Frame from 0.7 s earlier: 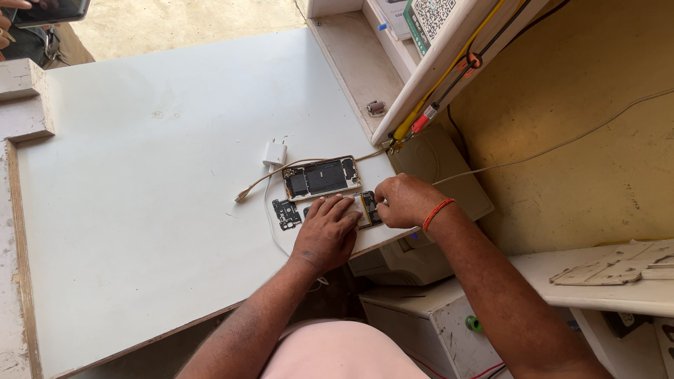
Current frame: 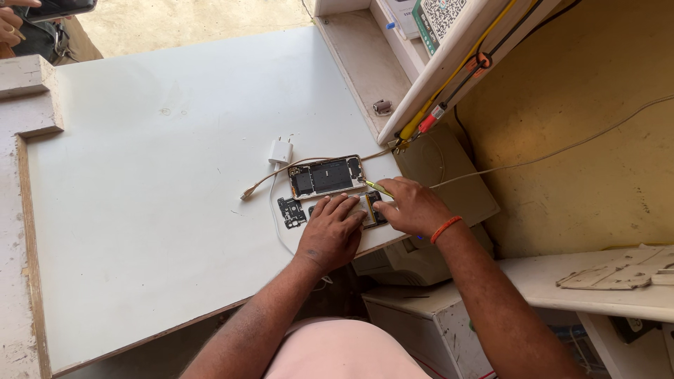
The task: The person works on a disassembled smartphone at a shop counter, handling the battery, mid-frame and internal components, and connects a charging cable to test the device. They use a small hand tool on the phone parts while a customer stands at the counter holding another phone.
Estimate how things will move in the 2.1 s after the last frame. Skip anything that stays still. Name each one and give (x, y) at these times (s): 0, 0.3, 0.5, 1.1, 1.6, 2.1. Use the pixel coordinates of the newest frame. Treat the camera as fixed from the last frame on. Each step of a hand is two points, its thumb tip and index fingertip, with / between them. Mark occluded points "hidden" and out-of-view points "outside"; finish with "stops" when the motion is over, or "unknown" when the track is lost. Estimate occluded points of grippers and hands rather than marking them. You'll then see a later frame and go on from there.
small yellow-green screwdriver: (379, 188) (380, 212) (374, 211) (366, 189) (382, 183) (412, 218)
right hand: (379, 204)/(379, 188) (376, 218)/(377, 210) (378, 216)/(374, 210) (363, 191)/(368, 186) (377, 187)/(381, 187) (411, 220)/(414, 216)

